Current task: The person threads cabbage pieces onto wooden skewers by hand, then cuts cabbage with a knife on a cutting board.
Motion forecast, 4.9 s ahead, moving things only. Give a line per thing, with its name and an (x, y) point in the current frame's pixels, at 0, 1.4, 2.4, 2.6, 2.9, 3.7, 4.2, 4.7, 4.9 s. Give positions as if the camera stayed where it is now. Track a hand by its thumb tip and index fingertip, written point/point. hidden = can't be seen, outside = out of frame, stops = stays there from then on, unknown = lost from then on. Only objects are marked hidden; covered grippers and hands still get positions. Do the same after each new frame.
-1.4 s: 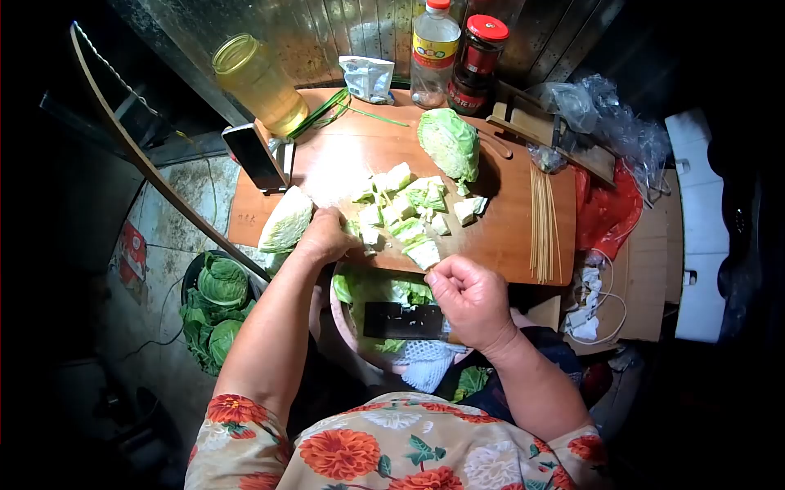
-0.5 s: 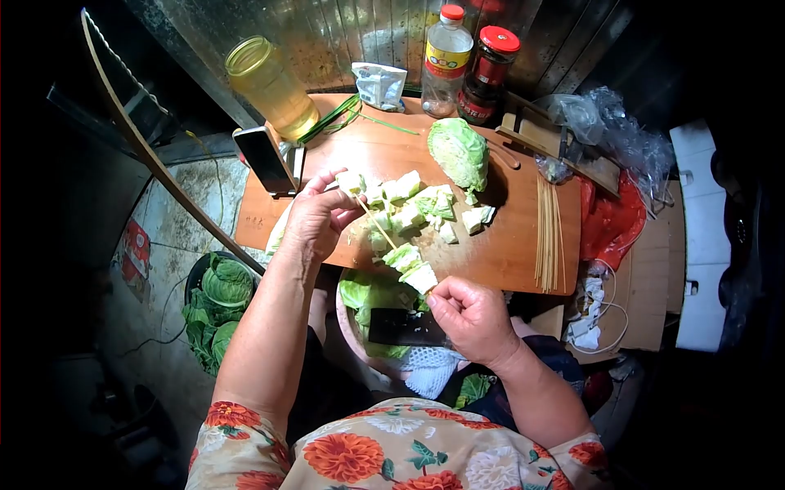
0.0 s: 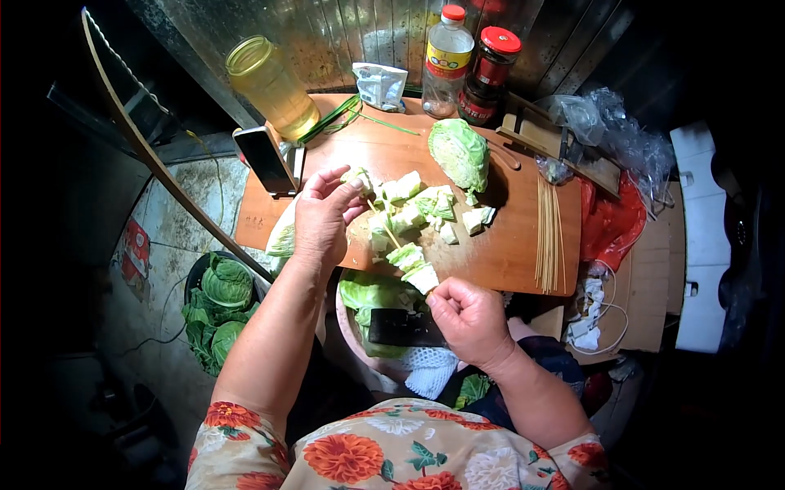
wooden skewer with cabbage pieces: (404, 255) (435, 231) (429, 240) (431, 239) (433, 241) (435, 241) (414, 246) stops
pale cabbage chunk: (357, 181) (426, 214) (422, 220) (424, 221) (426, 223) (427, 223) (406, 229) (411, 232) (413, 235)
pale cabbage chunk: (380, 223) (380, 223) (382, 223) (384, 222) (383, 222) (387, 227) (370, 181) (368, 172) (376, 176)
left hand: (356, 180)/(346, 168) (367, 223)/(362, 214) (380, 233)/(372, 223) (382, 230)/(376, 219) (383, 230)/(375, 215) (395, 240)/(377, 225) (365, 186)/(367, 173) (373, 186)/(363, 161) (382, 191)/(371, 163)
right hand: (432, 301)/(436, 306) (453, 279)/(453, 287) (451, 287)/(453, 293) (454, 288)/(455, 294) (457, 290)/(458, 296) (459, 290)/(458, 295) (444, 297)/(445, 303) stops

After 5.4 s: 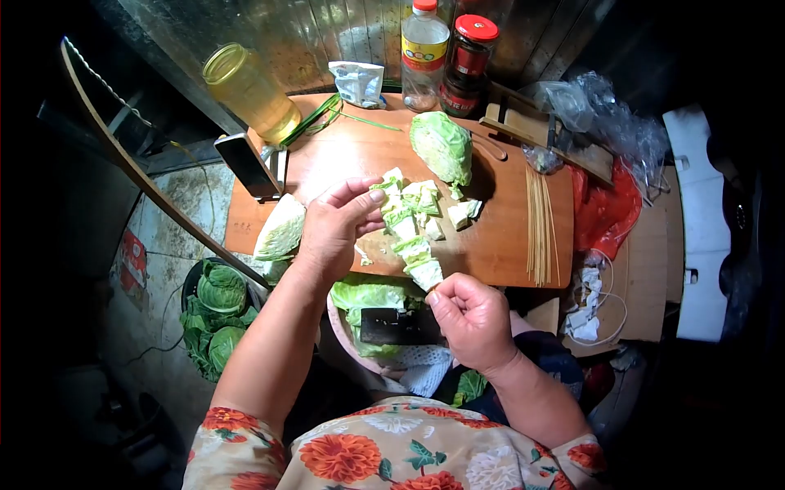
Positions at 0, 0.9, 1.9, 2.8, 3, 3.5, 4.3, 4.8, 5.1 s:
wooden skewer with cabbage pieces: (410, 244) (398, 237) (393, 239) (427, 227) (415, 226) (475, 193) (519, 200) (495, 210) (445, 229)
pale cabbage chunk: (402, 227) (392, 226) (389, 232) (423, 214) (411, 215) (472, 176) (516, 182) (492, 194) (438, 216)
pale cabbage chunk: (390, 190) (367, 187) (345, 174) (403, 184) (393, 185) (467, 144) (513, 150) (486, 164) (428, 190)
small pale cabbage chunk: hidden hidden hidden hidden hidden hidden hidden (443, 202) (411, 162)
left hand: (376, 193)/(378, 182) (343, 178)/(345, 174) (319, 169)/(333, 172) (379, 194)/(383, 200) (361, 167)/(397, 183) (352, 166)/(383, 174) (439, 228)/(424, 230) (448, 203)/(443, 200) (393, 160)/(399, 160)
right hand: (431, 296)/(435, 305) (429, 295)/(435, 296) (428, 302)/(434, 301) (452, 285)/(455, 291) (443, 289)/(446, 291) (482, 260)/(476, 268) (524, 268)/(518, 274) (508, 278)/(504, 283) (471, 292)/(472, 296)

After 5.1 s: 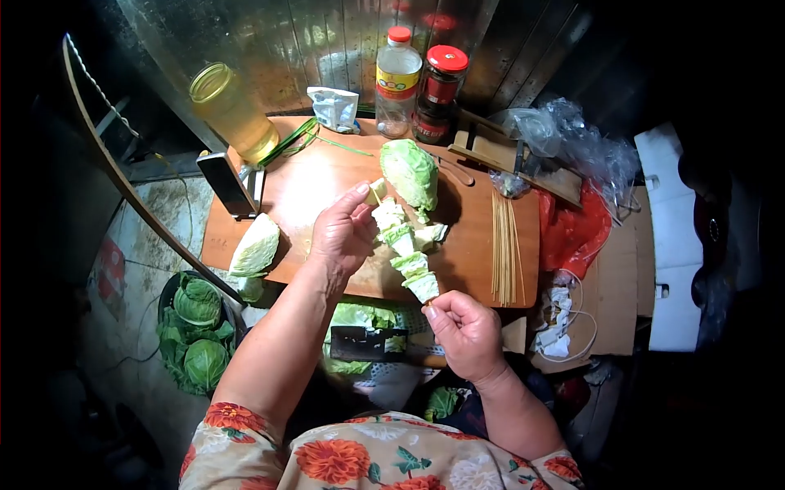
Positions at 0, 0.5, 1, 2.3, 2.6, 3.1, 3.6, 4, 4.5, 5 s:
wooden skewer with cabbage pieces: (406, 252) (387, 256) (390, 259) (391, 251) (394, 255) (423, 230) (479, 226) (481, 232) stops
small pale cabbage chunk: (378, 189) (360, 186) (363, 190) (378, 205) (375, 214) (418, 186) (480, 194) stops
left hand: (360, 186)/(367, 186) (344, 185)/(350, 179) (350, 189)/(357, 177) (359, 208)/(360, 188) (355, 215)/(378, 187) (350, 193)/(369, 185) (363, 211)/(371, 205) (353, 209)/(358, 200) (298, 205)/(296, 196) (328, 221)/(314, 216)
right hand: (430, 310)/(431, 314) (420, 311)/(419, 318) (420, 317)/(422, 321) (409, 316)/(413, 311) (413, 313)/(420, 311) (432, 300)/(432, 294) (476, 271)/(473, 271) (505, 269)/(507, 273) (525, 276)/(529, 280) (480, 265)/(485, 266)

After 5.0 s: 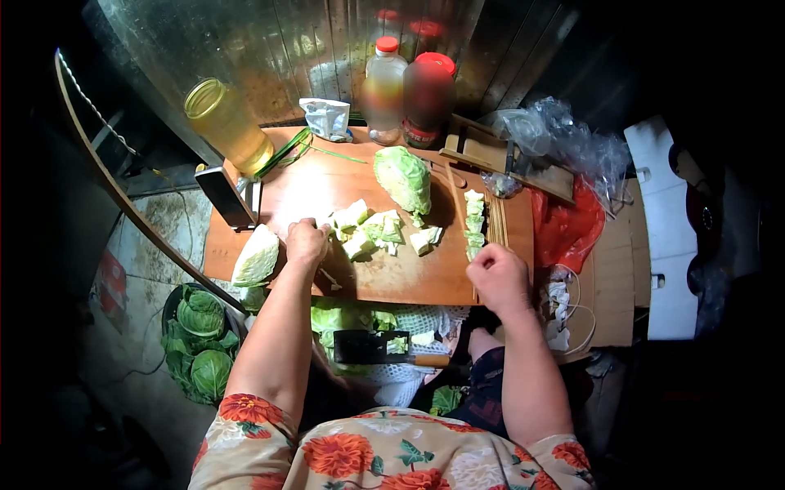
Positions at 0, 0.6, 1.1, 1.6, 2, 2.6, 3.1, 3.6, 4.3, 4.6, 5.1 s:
wooden skewer with cabbage pieces: (487, 223) (375, 268) (349, 266) (356, 267) (363, 266) (401, 230) (414, 227) (403, 234) (372, 246) stops
green and white cabbage chunk: (324, 227) (324, 236) (314, 221) (322, 214) (336, 215) (414, 250) (429, 256) (421, 264) (390, 270) stops
pale green cabbage chunk: hidden hidden hidden hidden hidden hidden (341, 219) (340, 221) (333, 194) (337, 192) (348, 191)
left hand: (325, 229)/(311, 225) (320, 231)/(318, 236) (309, 221)/(311, 211) (322, 220)/(315, 202) (333, 223)/(331, 204) (344, 212)/(350, 207) (341, 218)/(336, 209) (343, 228)/(327, 222) (331, 193)/(330, 185) (337, 191)/(332, 182) (349, 197)/(345, 179)
right hand: (475, 265)/(479, 267) (409, 310)/(416, 309) (383, 310)/(394, 309) (384, 311)/(393, 312) (386, 312)/(395, 314) (415, 275)/(421, 279) (435, 280)/(441, 284) (430, 288)/(436, 291) (401, 295)/(407, 298) stops

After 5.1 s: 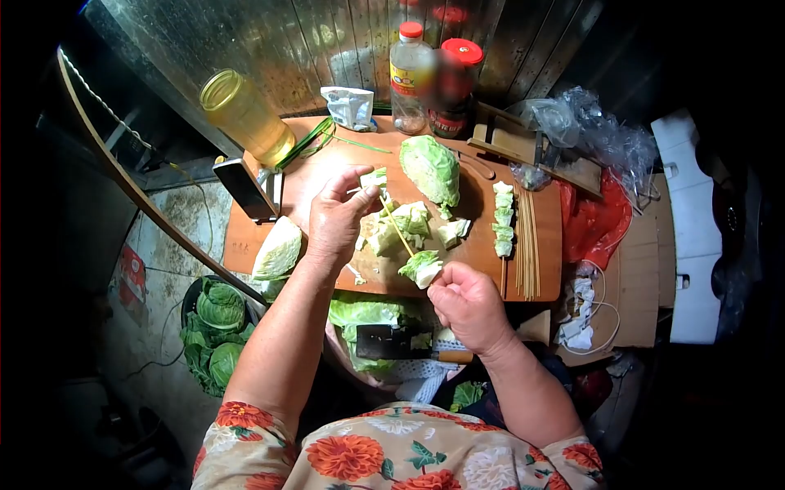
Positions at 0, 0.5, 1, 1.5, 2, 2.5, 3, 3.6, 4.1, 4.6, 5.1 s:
wooden skewer with cabbage pieces: (404, 241) (437, 226) (439, 225) (427, 225) (434, 227) (433, 229) (438, 229) (444, 232) (441, 234) (437, 236) (436, 238)
green and white cabbage chunk: (422, 268) (447, 255) (451, 249) (444, 251) (453, 256) (452, 261) (457, 262) (463, 266) (460, 269) stops
pale green cabbage chunk: (374, 183) (437, 235) (442, 233) (432, 234) (439, 238) (439, 242) (443, 241) (449, 245) (446, 247) stops
layered pale cabbage chunk: hidden hidden hidden hidden (373, 213) (370, 217) (381, 194) (378, 198) (378, 194) stops
left hand: (375, 188)/(371, 170) (429, 240)/(439, 222) (348, 202)/(350, 197) (354, 240)/(347, 237) (381, 219)/(370, 207) (377, 224)/(365, 219) (386, 194)/(378, 199) (383, 198)/(375, 200) (380, 197)/(373, 193) (377, 191)/(370, 186) (375, 187)/(371, 187)
right hand: (431, 292)/(435, 298) (446, 276)/(449, 280) (456, 272)/(455, 276) (447, 275)/(450, 280) (455, 279)/(460, 285) (454, 284)/(458, 286) (460, 284)/(463, 286) (468, 289)/(473, 294) (465, 291)/(470, 294) stops

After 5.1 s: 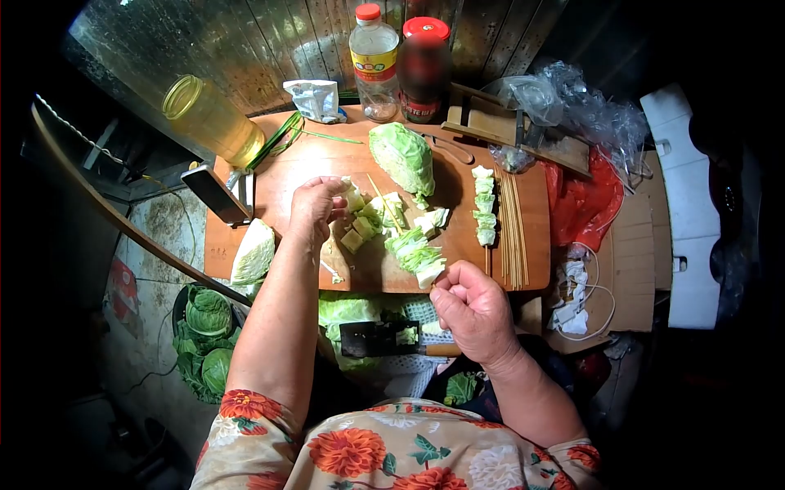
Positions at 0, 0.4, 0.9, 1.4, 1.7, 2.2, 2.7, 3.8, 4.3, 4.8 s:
wooden skewer with cabbage pieces: (402, 235) (404, 237) (404, 237) (404, 239) (404, 239) (404, 239) (387, 243) (359, 247) (368, 248) (376, 246)
green and white cabbage chunk: (428, 269) (430, 271) (429, 274) (429, 274) (429, 274) (429, 274) (412, 276) (389, 285) (397, 290) (405, 286)
pale green cabbage chunk: (410, 249) (410, 249) (410, 251) (409, 251) (409, 251) (410, 251) (392, 254) (367, 260) (375, 262) (383, 259)
layered pale cabbage chunk: (345, 185) (351, 189) (348, 191) (352, 193) (350, 194) (356, 199) (331, 175) (311, 173) (325, 174) (343, 184)
left hand: (343, 182)/(340, 182) (355, 186)/(349, 186) (347, 186)/(342, 186) (353, 190)/(347, 194) (355, 193)/(345, 191) (363, 204)/(345, 201) (325, 171)/(328, 172) (312, 184)/(303, 160) (331, 196)/(311, 159) (337, 191)/(327, 169)

